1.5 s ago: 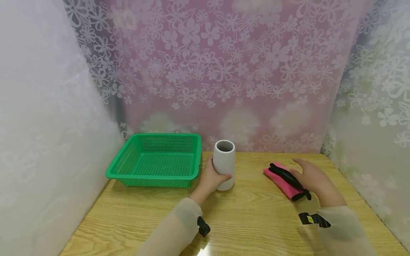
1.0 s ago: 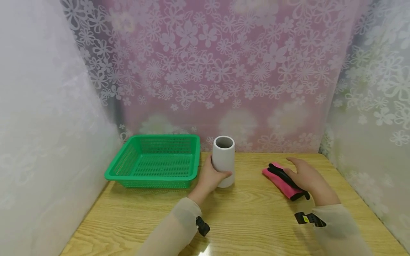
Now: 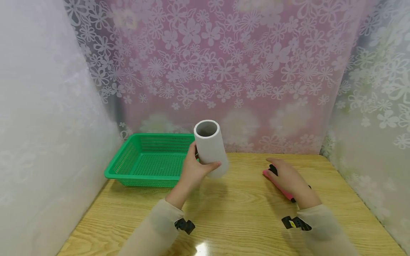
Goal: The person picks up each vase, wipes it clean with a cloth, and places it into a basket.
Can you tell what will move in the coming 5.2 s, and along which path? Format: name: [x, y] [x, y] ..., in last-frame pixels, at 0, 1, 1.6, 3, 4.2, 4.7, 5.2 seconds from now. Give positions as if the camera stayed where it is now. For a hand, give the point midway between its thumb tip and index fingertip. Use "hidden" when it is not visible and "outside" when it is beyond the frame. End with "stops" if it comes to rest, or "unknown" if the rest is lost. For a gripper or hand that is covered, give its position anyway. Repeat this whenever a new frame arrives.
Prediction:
white ceramic vase: [211, 149] [176, 141] [163, 141] [157, 142] [154, 144] [154, 147] [152, 151]
left hand: [216, 150] [182, 143] [170, 143] [162, 145] [156, 147] [155, 150] [153, 153]
right hand: [268, 165] [245, 166] [223, 168] [188, 182] unknown

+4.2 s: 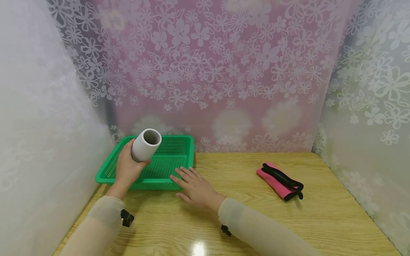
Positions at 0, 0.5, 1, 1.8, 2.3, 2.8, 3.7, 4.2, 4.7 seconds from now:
white ceramic vase: [145, 146] [146, 149] [144, 153] [142, 159] [142, 163] stops
left hand: [148, 149] [147, 152] [145, 155] [147, 159] [149, 161] [152, 163] stops

